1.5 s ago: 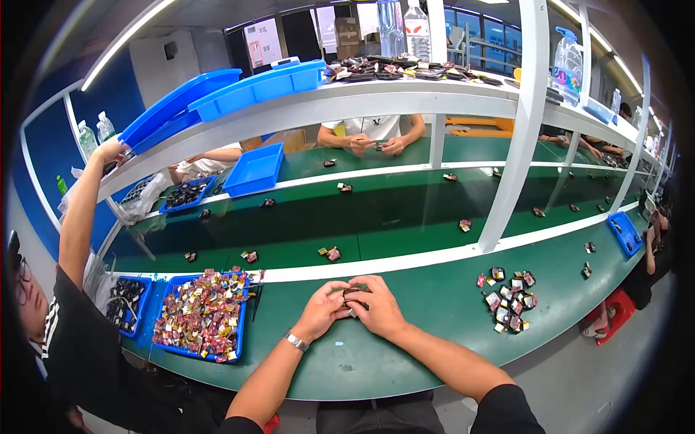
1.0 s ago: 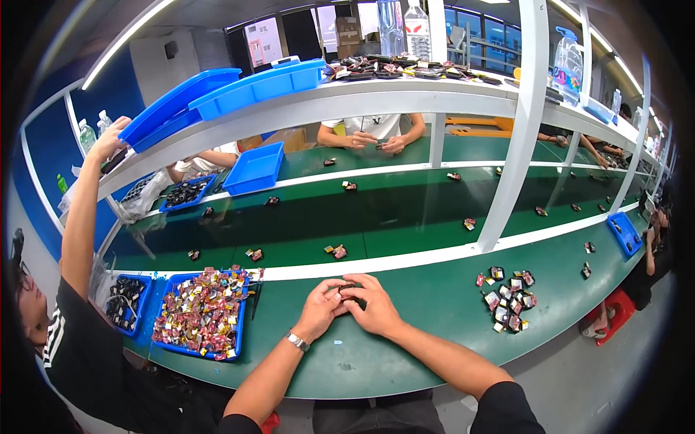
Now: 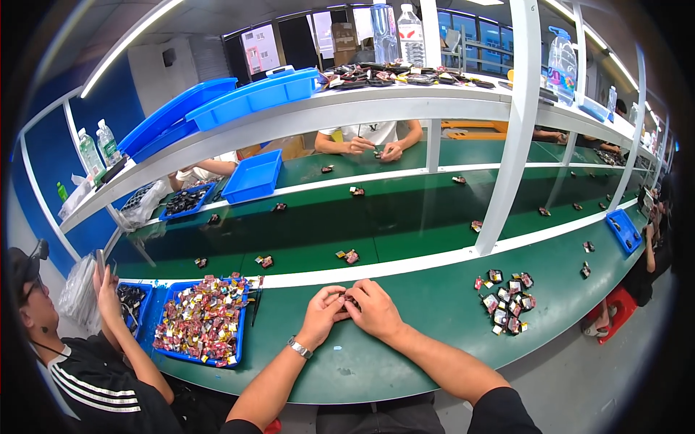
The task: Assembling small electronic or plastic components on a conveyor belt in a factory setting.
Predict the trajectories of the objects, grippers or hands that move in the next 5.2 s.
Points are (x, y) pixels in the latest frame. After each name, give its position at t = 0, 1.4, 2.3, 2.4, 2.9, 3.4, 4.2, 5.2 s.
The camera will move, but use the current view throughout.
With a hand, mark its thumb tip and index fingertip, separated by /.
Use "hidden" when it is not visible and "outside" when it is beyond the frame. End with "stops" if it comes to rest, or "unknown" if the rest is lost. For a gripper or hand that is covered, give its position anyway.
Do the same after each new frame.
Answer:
small black module with red circuit board: (349, 301) hidden (415, 244) stops
small black module with red circuit board: (350, 256) (350, 256) (322, 316) (327, 310) (334, 303) (333, 302) (337, 304) (347, 300)
right hand: (350, 301)/(350, 294) (400, 238)/(411, 224) (360, 315)/(348, 300) (359, 311)/(353, 300) (354, 311)/(352, 305) (353, 305)/(351, 302) stops

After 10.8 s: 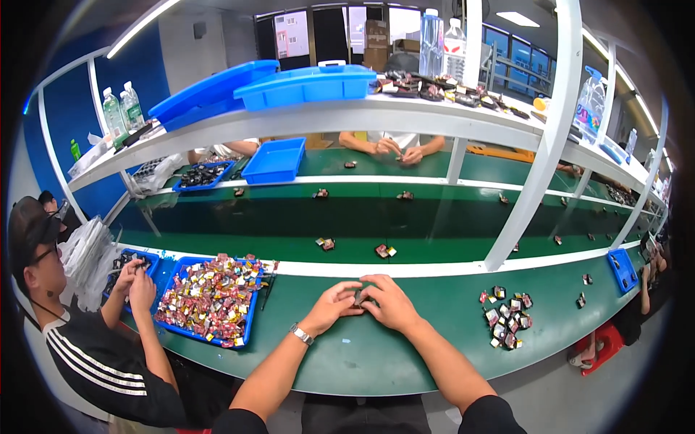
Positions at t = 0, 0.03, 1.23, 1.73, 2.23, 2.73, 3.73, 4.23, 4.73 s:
small black module with red circuit board: (359, 297) (359, 296) (376, 288) (376, 287) (375, 290) (377, 291) (336, 246) (360, 249) (360, 249)
small black module with red circuit board: (326, 244) (326, 244) (326, 244) (326, 244) (326, 244) (326, 244) (326, 244) (389, 244) (373, 310)
left hand: (354, 298)/(360, 285) (355, 299)/(361, 286) (351, 294)/(357, 288) (352, 295)/(358, 288) (351, 293)/(356, 285) (352, 294)/(356, 286) (341, 283)/(343, 279) (344, 284)/(345, 281) (355, 295)/(364, 287)
right hand: (367, 306)/(365, 297) (366, 305)/(366, 298) (360, 302)/(358, 297) (359, 302)/(356, 295) (361, 300)/(360, 293) (359, 300)/(360, 292) (337, 242)/(341, 238) (381, 251)/(394, 235) (371, 308)/(359, 283)

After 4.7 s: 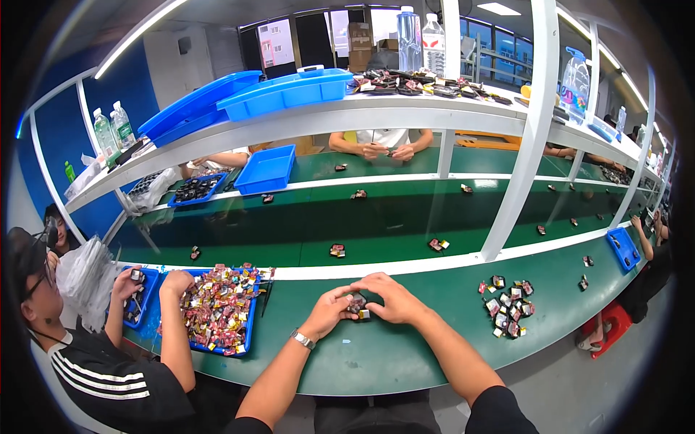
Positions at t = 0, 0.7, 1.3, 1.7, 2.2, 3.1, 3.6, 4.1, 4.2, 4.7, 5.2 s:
small black module with red circuit board: (357, 306) (356, 300) (365, 301) (375, 295) (367, 295) (349, 290) (342, 293) (351, 292) stops
right hand: (369, 309)/(354, 285) (361, 307)/(356, 301) (362, 306)/(360, 303) (360, 307)/(358, 304) (358, 307)/(356, 302) (357, 305)/(353, 297) stops

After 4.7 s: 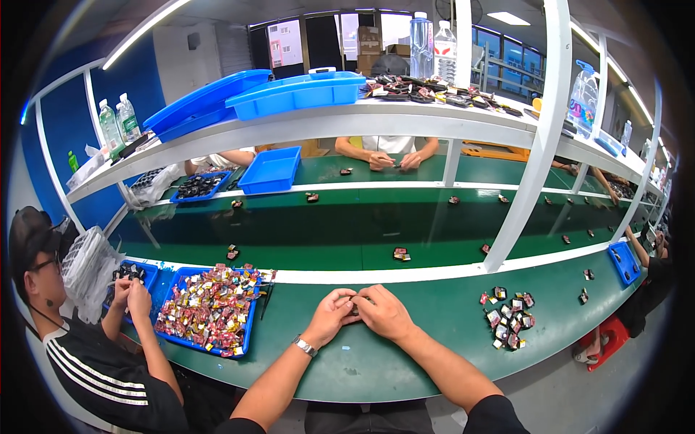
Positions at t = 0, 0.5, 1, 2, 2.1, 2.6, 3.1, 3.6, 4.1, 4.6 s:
small black module with red circuit board: (354, 306) (357, 304) (390, 272) (408, 257) stops
small black module with red circuit board: (500, 293) (500, 293) (500, 293) (480, 281) (446, 277) (350, 299) (354, 301) (356, 305) (359, 310) (360, 309)
left hand: (351, 301)/(354, 294) (350, 301)/(353, 294) (347, 299)/(344, 281) (354, 307)/(357, 297) (356, 309)/(359, 296) (349, 299)/(348, 280) (351, 304)/(353, 290) (351, 307)/(356, 292) (353, 307)/(356, 304) (351, 307)/(352, 305)
right hand: (362, 308)/(359, 302) (360, 306)/(358, 300) (360, 277)/(363, 265) (482, 280)/(482, 275) (449, 278)/(450, 274) (360, 299)/(365, 294) (362, 309)/(360, 300) stops

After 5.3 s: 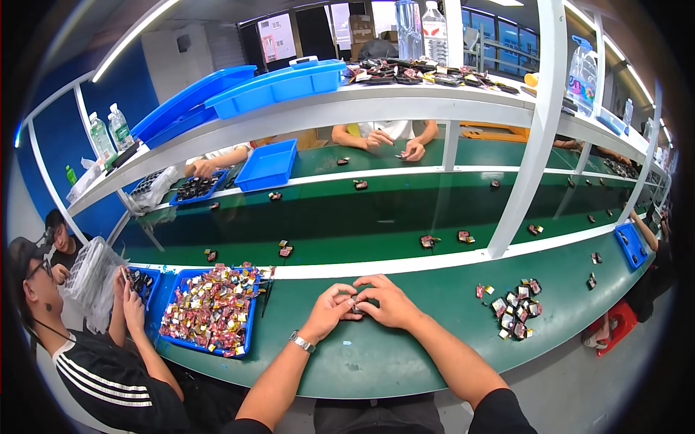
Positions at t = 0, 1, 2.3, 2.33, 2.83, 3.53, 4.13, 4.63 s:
small black module with red circuit board: (356, 306) (353, 302) (350, 301) (350, 301) (350, 300) (354, 301) (370, 282) (402, 232)
left hand: (352, 299)/(355, 295) (346, 296)/(350, 290) (347, 297)/(351, 288) (348, 297)/(351, 288) (347, 298)/(351, 289) (348, 296)/(351, 288) (348, 294)/(347, 279) (346, 297)/(349, 287)
right hand: (361, 306)/(360, 302) (359, 305)/(356, 300) (357, 303)/(354, 297) (357, 303)/(354, 298) (356, 304)/(351, 296) (362, 299)/(357, 292) (369, 277)/(372, 274) (466, 258)/(465, 256)

